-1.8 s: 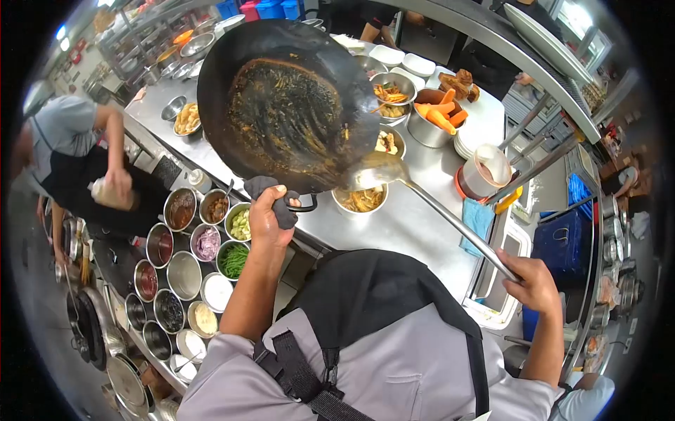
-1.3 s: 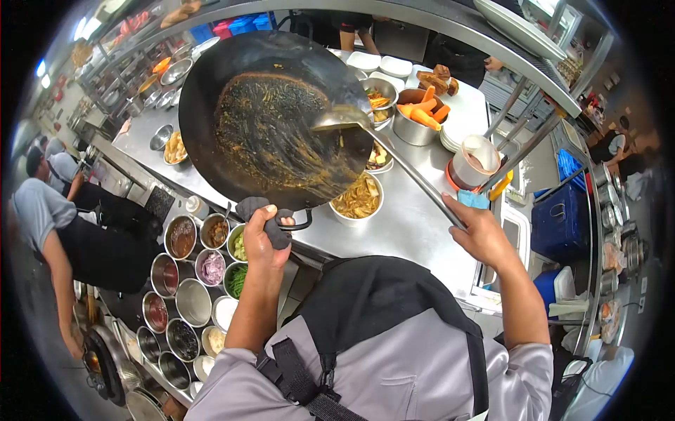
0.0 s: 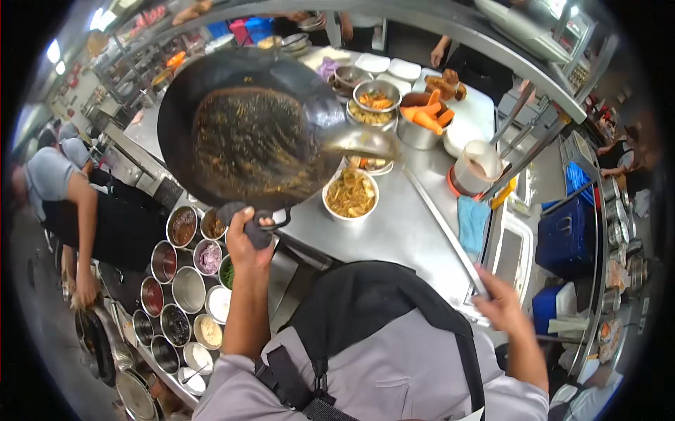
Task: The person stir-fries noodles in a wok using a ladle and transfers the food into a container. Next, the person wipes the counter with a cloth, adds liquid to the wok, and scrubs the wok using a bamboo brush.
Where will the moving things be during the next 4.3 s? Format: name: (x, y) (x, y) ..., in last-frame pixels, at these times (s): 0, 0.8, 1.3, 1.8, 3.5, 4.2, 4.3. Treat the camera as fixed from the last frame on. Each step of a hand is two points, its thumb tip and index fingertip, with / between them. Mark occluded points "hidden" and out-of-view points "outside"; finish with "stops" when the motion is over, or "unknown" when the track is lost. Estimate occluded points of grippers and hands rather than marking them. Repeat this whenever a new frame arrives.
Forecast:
black wok: (251, 128) (266, 418) outside outside outside outside outside
steel ladle with wooden grip: (411, 181) outside stops
dark gray cloth: (246, 224) outside outside outside outside (245, 370) (243, 356)
left hand: (249, 209)/(245, 211) outside outside outside outside (228, 367)/(241, 361) (225, 353)/(237, 348)
right hand: (476, 302)/(478, 268) (462, 322)/(458, 270) (499, 248)/(548, 207) (142, 253)/(169, 214) outside (373, 186)/(362, 195) (371, 172)/(349, 181)

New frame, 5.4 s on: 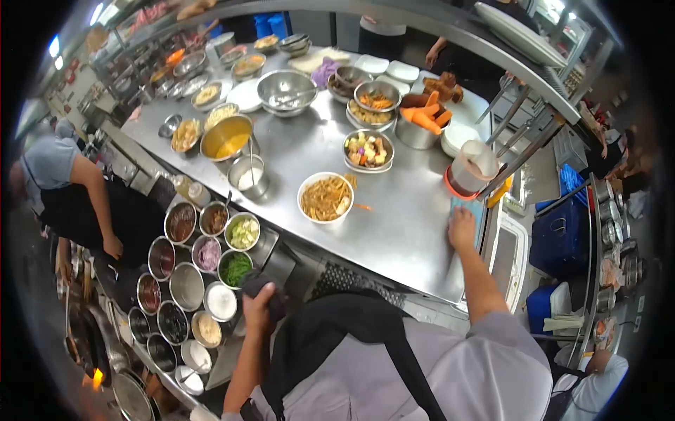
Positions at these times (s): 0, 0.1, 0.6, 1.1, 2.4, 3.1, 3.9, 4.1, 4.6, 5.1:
dark gray cloth: (264, 292) (277, 278) (290, 235) (284, 253) (300, 223) (274, 286) (254, 325) (254, 319) (298, 301) (362, 286)
white noodle container: (326, 199) (326, 199) (326, 199) (326, 199) (315, 197) (295, 138) stops
light blue cloth: (467, 217) (453, 217) (384, 203) (493, 241) (431, 217) (369, 190) (339, 175) (364, 224) (521, 305) (507, 268)
small clump of noodles: (351, 181) (351, 181) (351, 181) (351, 181) (351, 181) (351, 181) (443, 242) (467, 259) (517, 297) hidden
left hand: (268, 284)/(267, 282) (285, 265)/(282, 263) (296, 223)/(293, 224) (286, 238)/(286, 242) (307, 209)/(294, 207) (279, 275)/(274, 274) (255, 318)/(253, 316) (257, 310)/(255, 306) (302, 293)/(300, 290) (368, 279)/(361, 274)
right hand: (450, 219)/(456, 210) (444, 226)/(448, 217) (366, 202)/(361, 191) (495, 230)/(493, 220) (346, 199)/(339, 197) (376, 187)/(376, 178) (338, 186)/(333, 172) (378, 229)/(364, 224) (526, 300)/(525, 290) (518, 268)/(515, 269)

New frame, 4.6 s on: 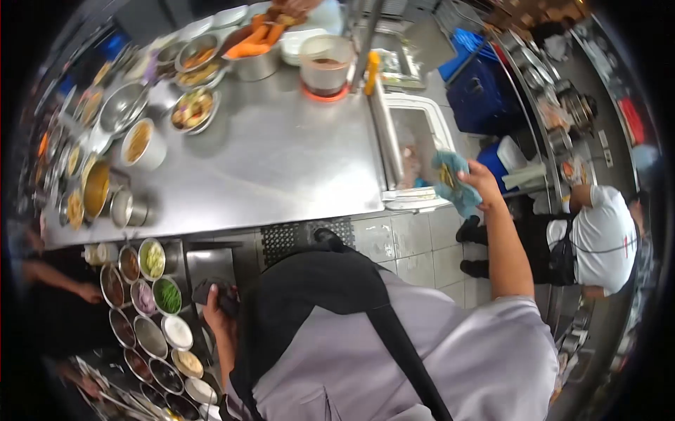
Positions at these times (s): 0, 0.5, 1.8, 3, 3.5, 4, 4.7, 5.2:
dark gray cloth: (215, 296) (251, 251) (271, 371) (288, 393) (272, 373) (308, 393) outside outside
light blue cloth: (455, 182) (427, 146) (196, 158) (197, 221) (378, 188) hidden hidden hidden
left hand: (212, 287)/(212, 284) (252, 241)/(247, 238) (264, 366)/(257, 366) (284, 390)/(269, 389) (268, 371)/(259, 367) (302, 390)/(299, 394) outside outside
right hand: (457, 174)/(452, 164) (440, 142)/(437, 143) (195, 168)/(184, 156) (210, 233)/(192, 219) (383, 175)/(376, 162) (285, 169)/(273, 169) outside outside

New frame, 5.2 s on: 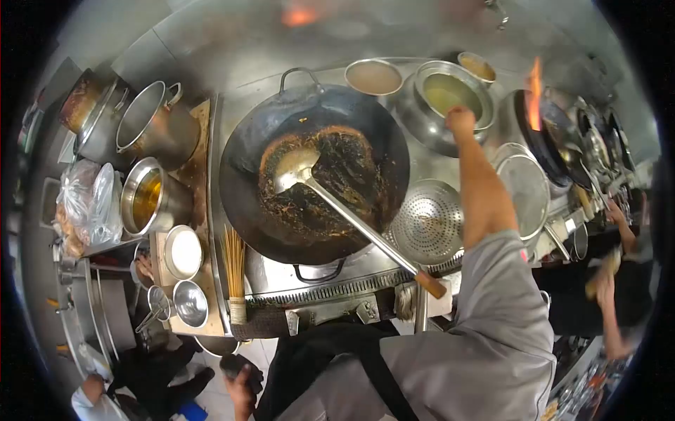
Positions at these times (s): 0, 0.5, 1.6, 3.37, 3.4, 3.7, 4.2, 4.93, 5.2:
steel ladle with wooden grip: (353, 219) (353, 219) (469, 157) (434, 291) (434, 291) (434, 291) (469, 237) (488, 166) (473, 225)
dark gray cloth: (242, 372) (251, 379) (318, 300) (194, 296) (193, 295) (193, 298) stops
left hand: (248, 367)/(240, 360) (257, 374)/(247, 368) (330, 314)/(317, 282) (201, 303)/(183, 287) (201, 303)/(182, 287) (193, 302)/(177, 287) (250, 319)/(234, 301) (405, 342)/(413, 318) (437, 301)/(440, 285)
right hand: (450, 111)/(448, 111) (443, 109)/(444, 110) (462, 213)/(472, 194) (409, 313)/(405, 303) (406, 317)/(403, 305) (409, 314)/(412, 309) (450, 309)/(451, 310) (514, 190)/(493, 183) (491, 271)/(483, 266)

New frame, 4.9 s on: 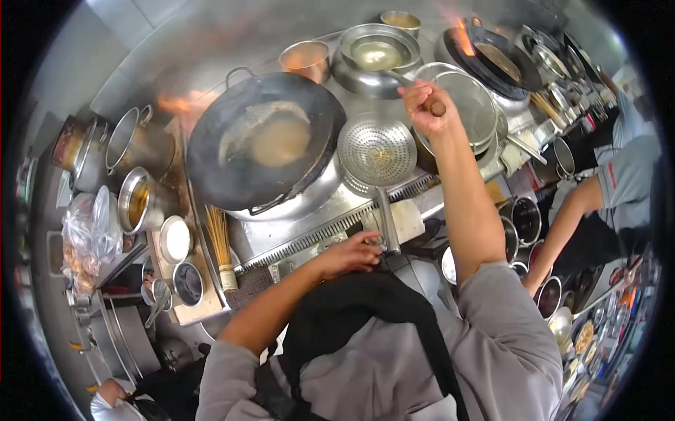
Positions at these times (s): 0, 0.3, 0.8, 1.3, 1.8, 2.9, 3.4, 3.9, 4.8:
steel ladle with wooden grip: (403, 81) (405, 132) (410, 104) (396, 60) (339, 132) (335, 163) (346, 158) (310, 157) (346, 141)
bamboo wok brush: (220, 247) (220, 247) (220, 247) (219, 240) (198, 246) (257, 154) (290, 165) (243, 149) (236, 191)
left hand: (372, 256)/(378, 235) (385, 202)/(387, 190) (389, 213)/(385, 199) (244, 274)/(223, 260) (203, 279)/(196, 258) (225, 198)/(221, 183) (261, 215)/(258, 198) (227, 194)/(222, 181) (209, 208)/(214, 195)
right hand: (418, 81)/(399, 85) (420, 151)/(412, 151) (412, 138)/(414, 130) (407, 53)/(404, 53) (350, 140)/(316, 151) (391, 220)/(370, 187) (388, 204)/(368, 171) (343, 209)/(329, 173) (368, 208)/(367, 175)

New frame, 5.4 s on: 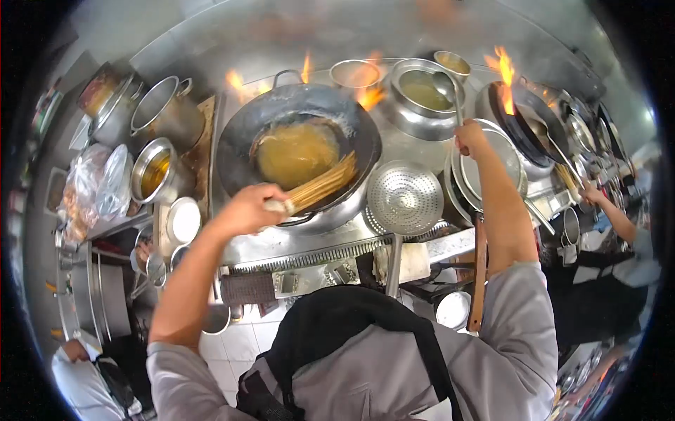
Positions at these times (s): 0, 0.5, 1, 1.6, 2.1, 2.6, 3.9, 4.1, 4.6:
steel ladle with wooden grip: (458, 112) (458, 130) (423, 222) (440, 195) (456, 109) (451, 117) (406, 261) (406, 261) hidden
bamboo wok brush: (314, 188) (336, 150) (298, 194) (281, 188) (316, 124) (314, 121) (306, 126) (305, 130) (337, 177)
left hand: (280, 215)/(283, 199) (315, 173)/(316, 162) (266, 197)/(272, 188) (269, 196)/(270, 184) (312, 148)/(310, 141) (312, 137)/(309, 133) (304, 158)/(303, 150) (304, 157)/(304, 146) (316, 235)/(313, 215)
right hand: (455, 130)/(455, 130) (484, 143)/(484, 146) (461, 268)/(447, 253) (444, 286)/(455, 249) (453, 127)/(456, 124) (473, 126)/(465, 126) (416, 327)/(426, 315) (418, 317)/(425, 305) (349, 210)/(348, 193)

